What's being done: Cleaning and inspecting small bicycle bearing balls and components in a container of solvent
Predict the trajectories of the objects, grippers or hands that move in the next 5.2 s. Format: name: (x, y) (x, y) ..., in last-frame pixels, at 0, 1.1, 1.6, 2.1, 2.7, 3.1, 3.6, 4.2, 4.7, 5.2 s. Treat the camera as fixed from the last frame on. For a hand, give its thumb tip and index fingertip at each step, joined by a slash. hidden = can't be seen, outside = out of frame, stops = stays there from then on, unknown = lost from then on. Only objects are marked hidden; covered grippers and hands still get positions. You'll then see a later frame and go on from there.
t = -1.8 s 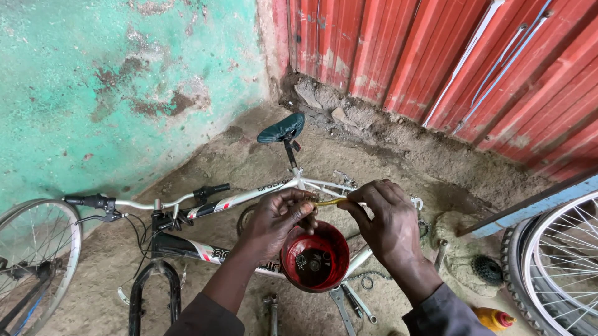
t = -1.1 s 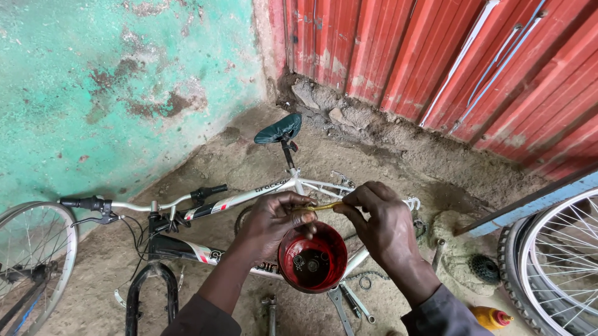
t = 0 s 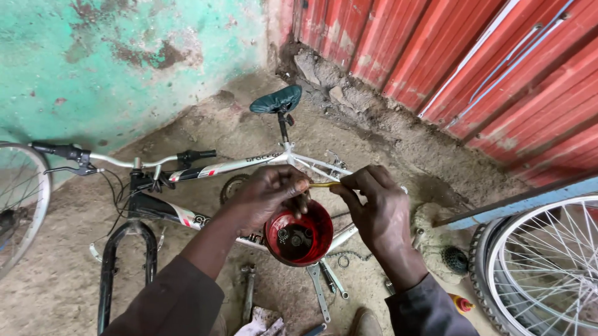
yellow toothbrush: (335, 184) (328, 194) (328, 189) (327, 187) (323, 191) (325, 187) (326, 190) (319, 192) (324, 196) (324, 199)
left hand: (305, 186)/(308, 188) (312, 199)/(317, 172) (304, 195)/(312, 177) (306, 193)/(315, 178) (303, 190)/(309, 176) (302, 188)/(308, 177) (303, 190)/(310, 179) (302, 186)/(308, 175) (296, 192)/(304, 183) (301, 190)/(307, 174)
right hand: (328, 187)/(343, 186) (334, 193)/(338, 204) (334, 193)/(338, 197) (328, 187)/(339, 194) (330, 196)/(336, 205) (327, 187)/(336, 197) (332, 196)/(338, 205) (323, 197)/(330, 213) (330, 200)/(330, 214) (329, 195)/(337, 229)

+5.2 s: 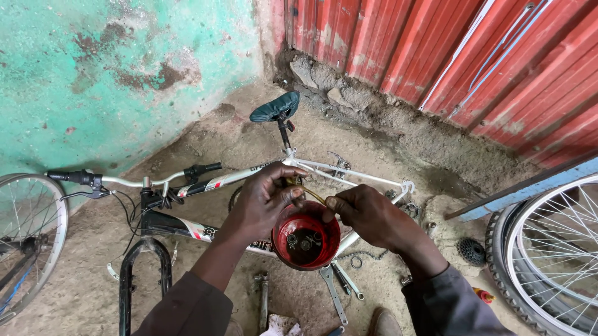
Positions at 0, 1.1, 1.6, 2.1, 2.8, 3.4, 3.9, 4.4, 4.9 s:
yellow toothbrush: (320, 200) (322, 187) (327, 183) (321, 188) (318, 185) (323, 183) (321, 188) (317, 192) (317, 195)
left hand: (297, 193)/(302, 176) (301, 197)/(304, 175) (305, 190)/(311, 186) (298, 187)/(306, 180) (304, 187)/(302, 171) (308, 191)/(307, 168) (302, 195)/(303, 186) (301, 185)/(302, 172) (301, 188)/(303, 170)
right hand: (325, 195)/(335, 228) (326, 189)/(330, 192) (331, 183)/(338, 185) (324, 191)/(324, 191) (323, 188)/(328, 185) (325, 187)/(330, 185) (322, 189)/(324, 195) (327, 193)/(324, 202) (327, 197)/(346, 227)

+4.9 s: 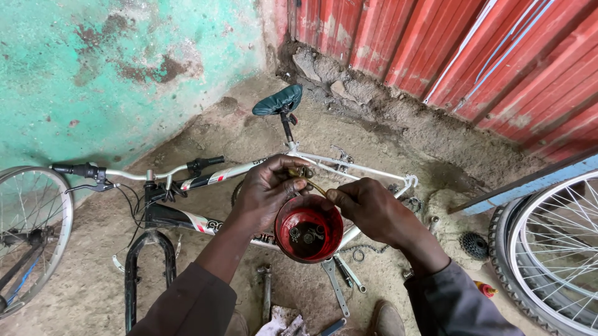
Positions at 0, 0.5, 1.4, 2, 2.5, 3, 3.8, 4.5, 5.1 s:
yellow toothbrush: (320, 189) (331, 175) (324, 181) (345, 220) (326, 185) (321, 185) (363, 157) stops
red plastic bowl: (308, 229) (308, 229) (308, 229) (308, 229) (281, 219) (279, 228) (312, 202) stops
small metal bearing ring: (305, 174) (304, 174) (286, 166) hidden hidden hidden hidden hidden hidden
left hand: (305, 182)/(307, 164) (306, 182)/(312, 177) (292, 173)/(290, 156) (309, 234)/(306, 222) (285, 214)/(287, 212) (303, 219)/(303, 215) (304, 179)/(306, 170) (315, 184)/(311, 160) (316, 178)/(305, 171)
right hand: (330, 191)/(349, 222) (338, 179)/(339, 174) (333, 186)/(339, 196) (331, 233)/(336, 237) (322, 216)/(330, 207) (320, 212)/(325, 203) (348, 185)/(357, 189) (354, 181)/(363, 183) (353, 182)/(361, 183)

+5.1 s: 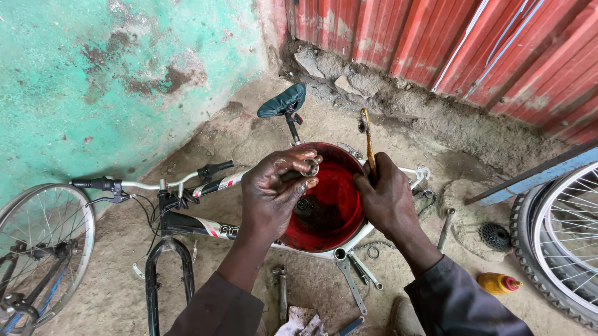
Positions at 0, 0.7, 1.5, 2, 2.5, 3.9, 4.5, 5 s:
yellow toothbrush: (370, 147) (366, 149) (359, 207) hidden hidden (322, 228) (345, 193) (351, 189)
red plastic bowl: (320, 198) (318, 201) (320, 225) stops
small metal bearing ring: (309, 167) (308, 167) (302, 187) (304, 190) (316, 208) (309, 195) (305, 184) (317, 180)
left hand: (319, 177)/(307, 170) (309, 175)/(300, 170) (299, 186)/(305, 180) (305, 187)/(307, 184) (313, 207)/(317, 209) (310, 195)/(316, 188) (317, 192)/(309, 173) (325, 187)/(326, 168)
right hand: (359, 177)/(368, 177) (356, 183)/(364, 182) (347, 221)/(357, 224) (353, 210)/(354, 203) (344, 223)/(342, 228) (324, 209)/(330, 215) (356, 201)/(355, 196) (365, 195)/(357, 190)

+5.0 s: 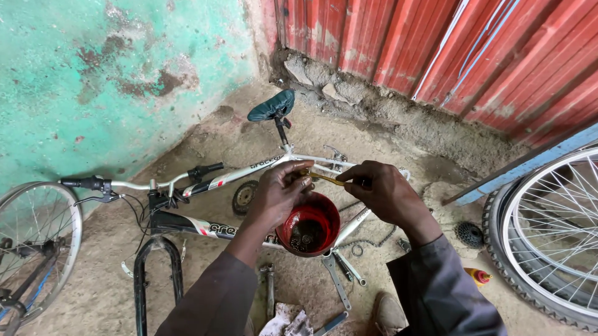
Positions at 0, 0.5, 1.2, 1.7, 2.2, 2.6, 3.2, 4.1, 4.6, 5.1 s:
yellow toothbrush: (335, 181) (336, 182) (331, 192) (338, 183) (341, 173) (322, 171) (313, 168) (310, 169) (302, 171) (304, 170)
small metal bearing ring: (305, 174) (309, 178) (305, 192) (298, 181) (295, 174) (295, 175) (293, 170) (289, 171) (291, 172) (286, 171)
left hand: (312, 180)/(312, 163) (310, 189)/(313, 176) (308, 202)/(314, 188) (302, 193)/(307, 179) (297, 185)/(296, 164) (302, 185)/(303, 166) (297, 182)/(297, 164) (293, 180)/(292, 162) (294, 183)/(296, 166) (294, 181)/(294, 162)
right hand: (346, 186)/(340, 182) (344, 184)/(336, 181) (341, 194)/(333, 191) (351, 187)/(341, 183) (349, 177)/(344, 169) (335, 176)/(327, 168) (326, 171)/(319, 166) (316, 173)/(313, 164) (311, 174)/(308, 170) (312, 173)/(307, 168)

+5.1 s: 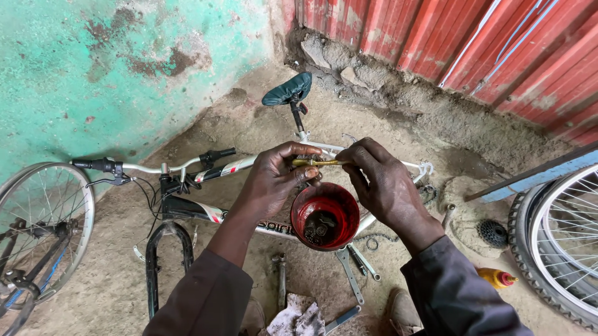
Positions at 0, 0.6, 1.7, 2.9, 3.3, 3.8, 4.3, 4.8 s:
yellow toothbrush: (333, 162) (324, 166) (327, 166) (328, 164) (327, 164) (328, 168) (321, 169) (325, 165)
small metal bearing ring: (312, 162) (302, 157) (304, 161) (307, 165) (305, 163) (307, 169) (299, 158) (301, 162)
left hand: (320, 174)/(321, 152) (307, 167)/(307, 145) (307, 169)/(311, 159) (309, 165)/(313, 156) (305, 163)/(309, 154) (302, 168)/(309, 159) (303, 167)/(304, 149) (303, 165)/(305, 152)
right hand: (341, 166)/(336, 161) (337, 174)/(333, 170) (339, 172)/(336, 168) (344, 167)/(337, 167) (344, 170)/(337, 168) (344, 170)/(336, 169) (332, 179)/(326, 171) (338, 171)/(329, 168)

